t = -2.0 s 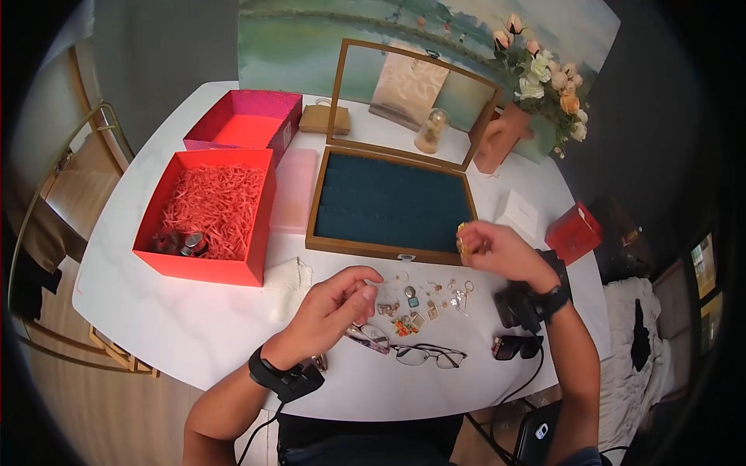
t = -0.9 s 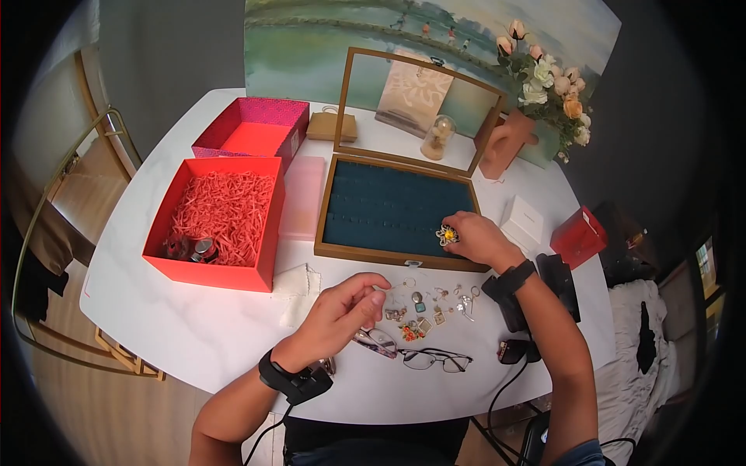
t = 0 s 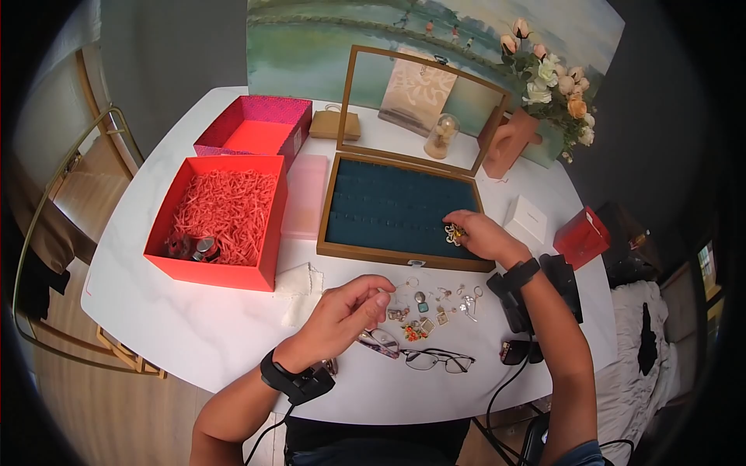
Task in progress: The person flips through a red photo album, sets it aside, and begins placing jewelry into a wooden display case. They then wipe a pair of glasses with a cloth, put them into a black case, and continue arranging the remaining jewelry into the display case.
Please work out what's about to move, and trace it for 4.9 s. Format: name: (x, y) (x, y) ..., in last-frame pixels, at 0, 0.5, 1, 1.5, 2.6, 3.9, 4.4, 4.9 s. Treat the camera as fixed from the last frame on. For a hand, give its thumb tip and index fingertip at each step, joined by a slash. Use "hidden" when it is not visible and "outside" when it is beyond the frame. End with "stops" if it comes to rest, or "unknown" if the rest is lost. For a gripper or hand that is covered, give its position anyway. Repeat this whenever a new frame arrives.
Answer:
round gold brooch: (458, 233) (459, 233) (463, 234) (477, 237) stops
orange and gold brooch: (414, 331) (414, 331) (414, 331) (414, 331) (414, 331) (431, 308) (422, 284) (445, 219)
right hand: (458, 239)/(448, 223) (456, 243)/(453, 228) (461, 245)/(455, 225) (477, 251)/(472, 230) (457, 316)/(451, 301) (437, 313)/(422, 302) (428, 292)/(415, 281) (452, 226)/(446, 210)

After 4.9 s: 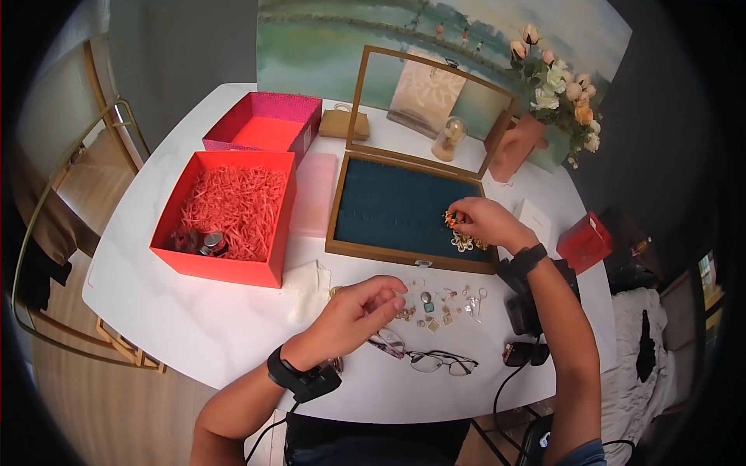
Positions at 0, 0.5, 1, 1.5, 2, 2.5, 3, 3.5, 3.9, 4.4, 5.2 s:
orange and gold brooch: (452, 220) (440, 230) stops
chunky jeweled ring: (406, 313) (406, 313) (406, 313) (407, 309) (409, 305) (390, 274) (371, 244) (353, 215) stops
silver hoop earring with bar: (418, 282) (418, 282) (418, 282) (418, 282) (418, 282) (418, 282) (418, 282) (418, 282) hidden hidden (467, 293)
left hand: (399, 304)/(402, 295) (399, 303)/(402, 294) (398, 306)/(400, 299) (411, 323)/(421, 310) (410, 307)/(417, 296) (350, 212)/(350, 202) (353, 211)/(339, 210) (404, 275)/(404, 265) (411, 281)/(410, 278) (409, 288)/(416, 274) (481, 305)/(489, 288)
right hand: (460, 227)/(454, 212) (449, 236)/(436, 224) (446, 314)/(432, 291) (474, 414)/(453, 398) outside (501, 375)/(486, 375) (496, 383)/(484, 383) (524, 307)/(520, 308) (515, 306)/(513, 304) (499, 310)/(495, 307) (483, 301)/(482, 290)

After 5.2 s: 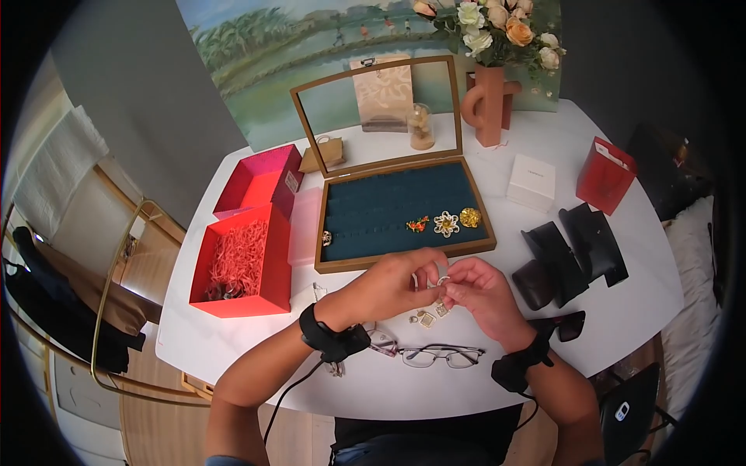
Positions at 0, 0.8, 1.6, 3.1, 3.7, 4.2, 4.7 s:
silver hoop earring with bar: (442, 281) (401, 237) (393, 225) (398, 228) stops
square gold drop earring: (427, 319) (427, 319) (427, 319) (427, 319) (427, 320) (408, 276) hidden
left hand: (438, 293)/(446, 272) (398, 232)/(398, 230) (392, 220)/(389, 220) (408, 269)/(411, 261) (418, 316)/(417, 313) (390, 265)/(395, 261) (410, 278)/(404, 275)

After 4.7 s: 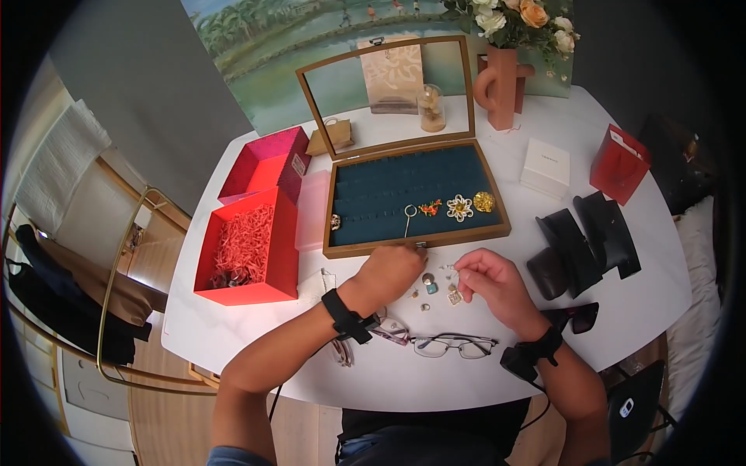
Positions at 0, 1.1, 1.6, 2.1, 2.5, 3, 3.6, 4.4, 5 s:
square gold drop earring: hidden (455, 287) (402, 215) (392, 230) (397, 226) stops
left hand: (422, 263)/(416, 260) (446, 281)/(448, 277) (392, 219)/(392, 213) (386, 221)/(387, 218) (394, 214)/(394, 212) (390, 212)/(392, 209) stops
right hand: (463, 273)/(456, 271) (454, 284)/(449, 277) (454, 282)/(447, 263) (451, 285)/(443, 271) (449, 288)/(442, 274) (448, 289)/(441, 275) (448, 291)/(440, 280) (446, 295)/(439, 285) (453, 287)/(446, 278)

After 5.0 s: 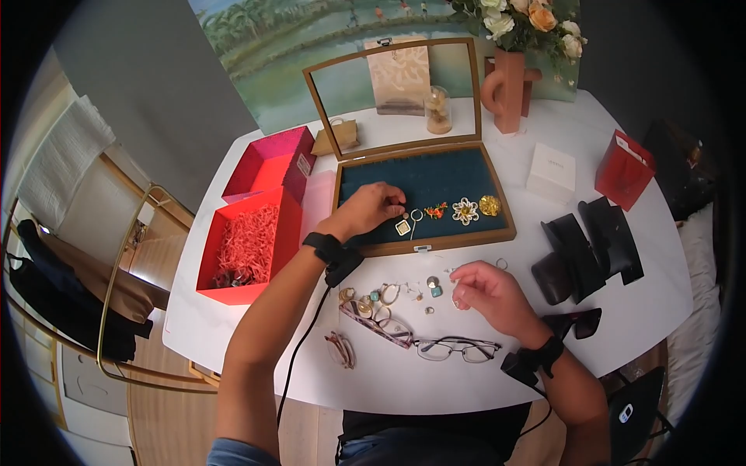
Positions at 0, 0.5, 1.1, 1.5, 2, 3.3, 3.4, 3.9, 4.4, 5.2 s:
pearl stud earring: (418, 297) (404, 260) (387, 217) (387, 210) (397, 211) stops
round gold-rimmed stud earring: (429, 310) (429, 310) (429, 310) (429, 310) (429, 310) (430, 309) (431, 307) (383, 215) (390, 210) (391, 213)
left hand: (401, 212)/(400, 207) (417, 296)/(421, 292) (385, 224)/(387, 220) (387, 214)/(388, 210) (396, 214)/(396, 210) (425, 311)/(424, 307) (424, 310)/(424, 306) (377, 220)/(381, 216) (384, 216)/(393, 206) (389, 213)/(393, 206)

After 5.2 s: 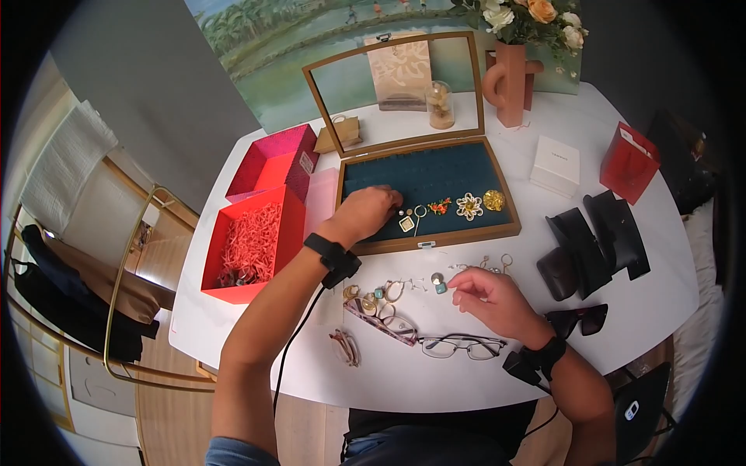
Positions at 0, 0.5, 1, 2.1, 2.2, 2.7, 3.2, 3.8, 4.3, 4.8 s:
tiny silver stud earring: hidden hidden hidden (455, 288) (453, 287) (384, 207) (387, 211) stops
left hand: (392, 210)/(396, 202) (416, 286)/(422, 280) (413, 287)/(418, 281) (451, 297)/(454, 285) (446, 290)/(449, 280) (380, 214)/(381, 206) (383, 217)/(387, 207) (382, 215)/(386, 207) (389, 225)/(390, 215) (408, 278)/(412, 274)

